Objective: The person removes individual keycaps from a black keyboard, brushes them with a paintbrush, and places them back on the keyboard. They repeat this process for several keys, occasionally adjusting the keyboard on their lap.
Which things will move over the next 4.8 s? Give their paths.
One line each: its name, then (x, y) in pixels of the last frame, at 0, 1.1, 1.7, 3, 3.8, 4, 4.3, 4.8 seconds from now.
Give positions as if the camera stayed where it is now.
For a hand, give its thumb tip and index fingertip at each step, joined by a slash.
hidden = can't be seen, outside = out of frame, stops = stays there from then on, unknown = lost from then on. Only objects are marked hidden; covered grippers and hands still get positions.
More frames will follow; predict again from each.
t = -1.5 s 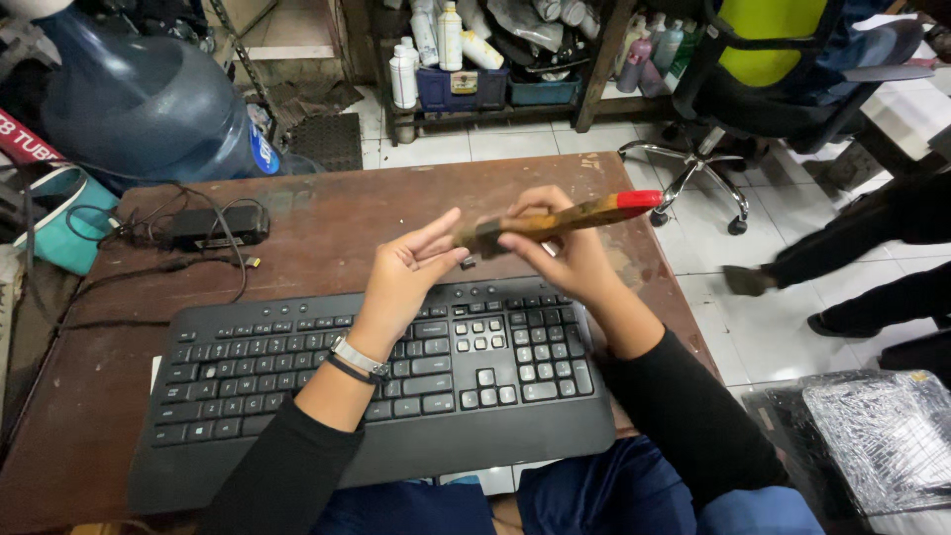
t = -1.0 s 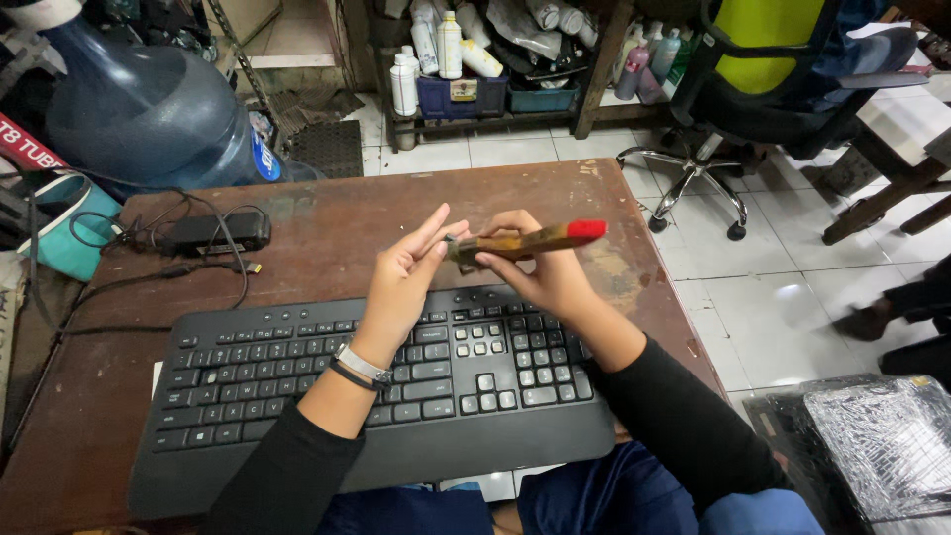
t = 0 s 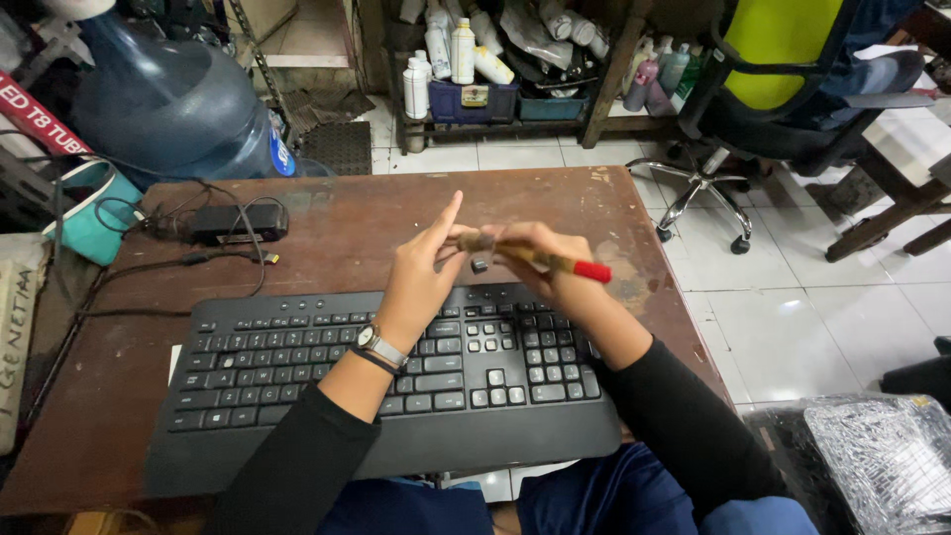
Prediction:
wooden paintbrush with red tip: (532, 256) (558, 231) stops
black keycap: hidden (485, 248) (475, 306) hidden (470, 314) stops
black keycap: hidden hidden (507, 235) (507, 235) (507, 235) (507, 235) (511, 234) (465, 268)
left hand: (463, 255)/(460, 194) (475, 250)/(485, 230) (469, 305)/(467, 299) (456, 319)/(457, 313) (450, 268)/(451, 269) (443, 261)/(443, 264) (437, 259)/(439, 259) (477, 278)/(475, 253)
right hand: (499, 251)/(505, 235) (492, 263)/(492, 235) (481, 312)/(484, 307) (472, 308)/(475, 306) (564, 245)/(569, 240) (528, 234)/(514, 219) (519, 241)/(516, 227) (474, 284)/(465, 261)

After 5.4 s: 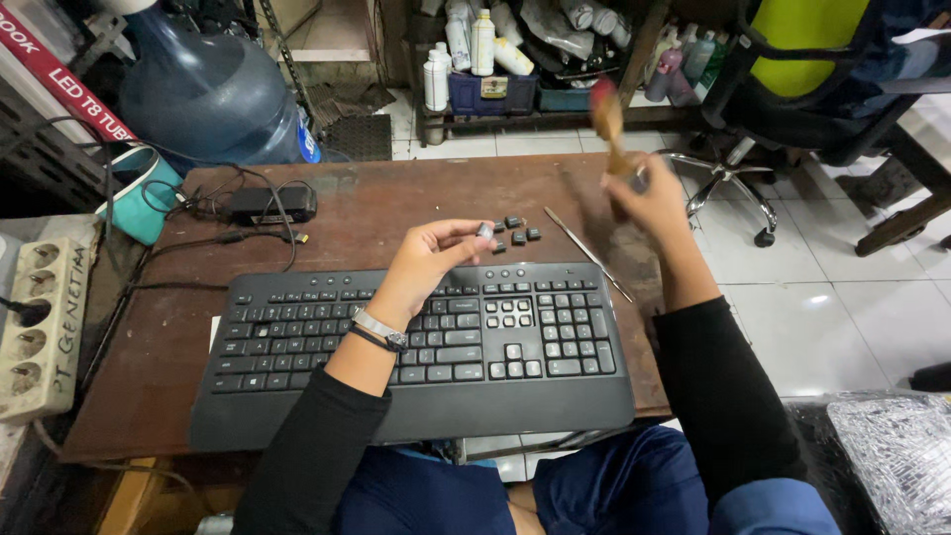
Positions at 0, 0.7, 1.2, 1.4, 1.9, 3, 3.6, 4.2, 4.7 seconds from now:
wooden paintbrush with red tip: (617, 149) (561, 246) (555, 246) (597, 232) (563, 265) (557, 254) (545, 273) (562, 262) (560, 264)
left hand: (488, 242)/(490, 221) (492, 255)/(494, 231) (485, 250)/(490, 227) (489, 244)/(491, 220) (484, 249)/(492, 232) (473, 229)/(479, 209) (480, 254)/(492, 232) (478, 240)/(478, 227) (479, 244)/(481, 234)
right hand: (600, 182)/(631, 166) (503, 243)/(511, 241) (497, 246)/(501, 240) (526, 224)/(530, 212) (507, 257)/(500, 245) (520, 238)/(513, 224) (505, 255)/(498, 252) (520, 244)/(514, 239) (508, 250)/(516, 250)

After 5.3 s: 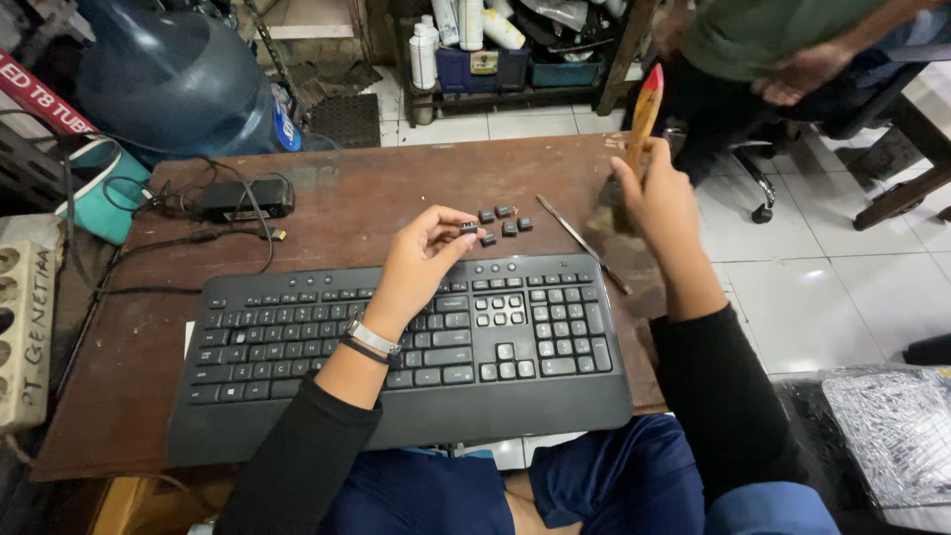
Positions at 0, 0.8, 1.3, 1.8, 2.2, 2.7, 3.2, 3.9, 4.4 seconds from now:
wooden paintbrush with red tip: (636, 149) (595, 202) stops
black keycap: (468, 227) (487, 239) (495, 269) (507, 284) (507, 296) stops
left hand: (476, 236)/(476, 217) (484, 269)/(481, 229) (486, 276)/(489, 237) (472, 246)/(468, 213) (470, 247)/(470, 214) (471, 249)/(471, 217) (470, 246)/(470, 213) (357, 372)/(342, 342) (364, 377)/(345, 345)
right hand: (614, 164)/(641, 150) (494, 269)/(486, 258) (496, 276)/(499, 262) (511, 291)/(513, 278) (509, 303)/(514, 292) (515, 306)/(518, 300) (514, 309)/(514, 302) (670, 327)/(678, 301) (669, 321)/(680, 303)

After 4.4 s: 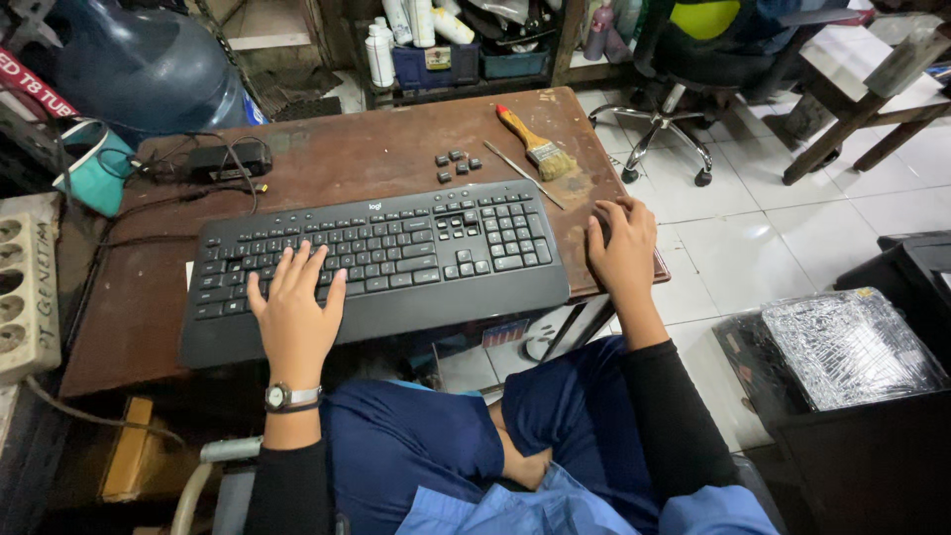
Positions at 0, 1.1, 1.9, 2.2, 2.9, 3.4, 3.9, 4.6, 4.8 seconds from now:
wooden paintbrush with red tip: (535, 144) (535, 144) (535, 144) (535, 144) (551, 85) (520, 85) (507, 110) (503, 119) (502, 125)
black keycap: (456, 155) (456, 155) (456, 155) (456, 147) (457, 127) (441, 145) (440, 142) (445, 132) (446, 129)
left hand: (344, 273)/(326, 251) (339, 272)/(325, 251) (380, 187)/(362, 184) (454, 138)/(448, 127) (458, 139)/(459, 120) (466, 144)/(458, 137) (457, 138)/(460, 117) (453, 135)/(455, 117) (449, 132)/(455, 115)
right hand: (592, 219)/(599, 205) (591, 226)/(603, 206) (575, 162)/(587, 153) (512, 118)/(534, 124) (546, 97)/(551, 92) (489, 114)/(517, 76) (484, 129)/(486, 107) (479, 126)/(476, 110) (475, 134)/(475, 121)

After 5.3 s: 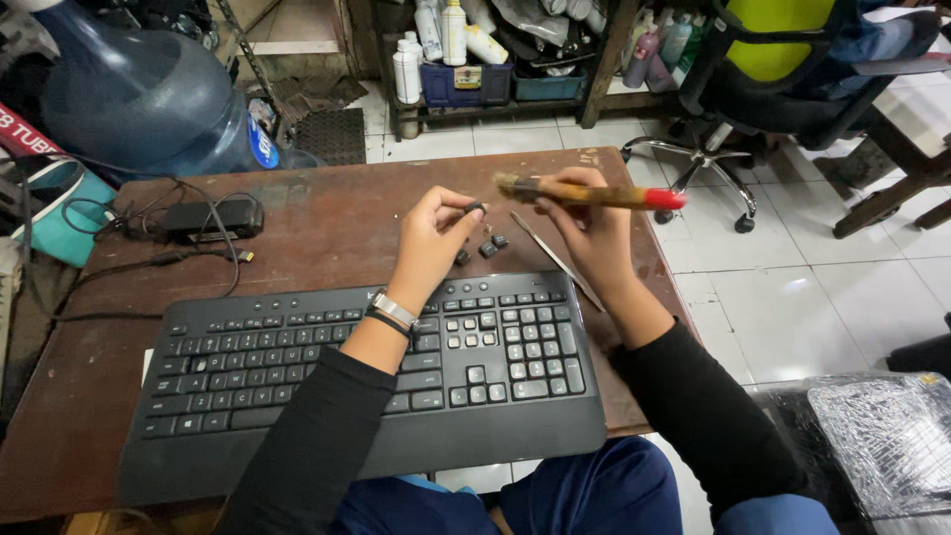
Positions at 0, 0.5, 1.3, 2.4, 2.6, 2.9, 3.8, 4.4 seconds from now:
wooden paintbrush with red tip: (587, 195) (583, 190) (572, 209) (576, 221) stops
black keycap: (475, 208) (490, 213) (478, 219) (475, 293) (468, 305) (464, 314) (464, 319) hidden
left hand: (477, 214)/(473, 201) (492, 222)/(487, 196) (485, 228)/(491, 208) (468, 306)/(471, 294) (460, 314)/(459, 302) (449, 296)/(451, 287) (451, 330)/(449, 326) (427, 359)/(424, 355)
right hand: (540, 199)/(553, 179) (533, 200)/(551, 182) (529, 224)/(535, 198) (480, 300)/(477, 274) (467, 317)/(469, 299) (466, 322)/(469, 308) (479, 334)/(481, 329) (460, 344)/(466, 339)

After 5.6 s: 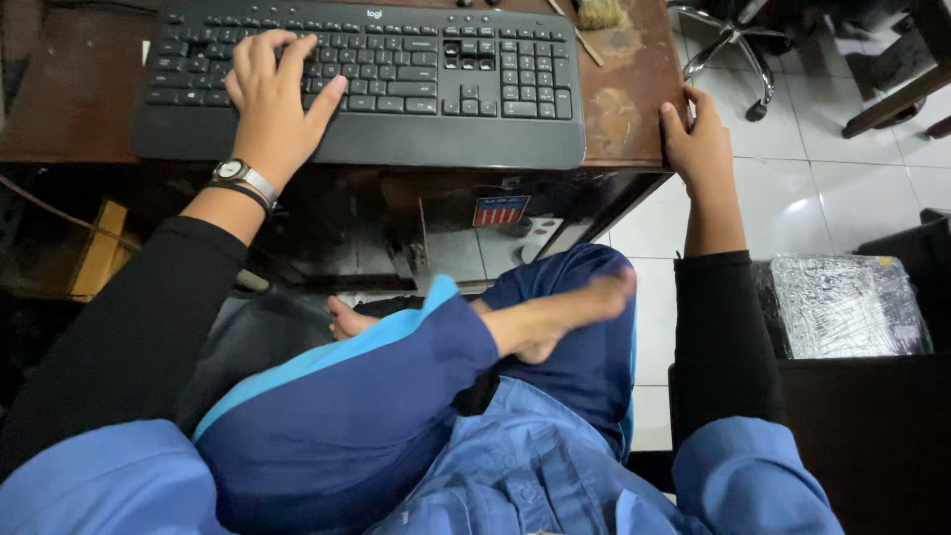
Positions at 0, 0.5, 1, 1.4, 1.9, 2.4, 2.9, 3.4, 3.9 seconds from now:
wooden paintbrush with red tip: (597, 9) (597, 9) (597, 9) (597, 9) outside outside outside outside (583, 19)
left hand: (338, 82)/(314, 42) (350, 76)/(316, 20) outside outside outside outside outside outside outside
right hand: (668, 109)/(681, 90) (664, 97)/(685, 82) outside outside outside outside outside outside outside

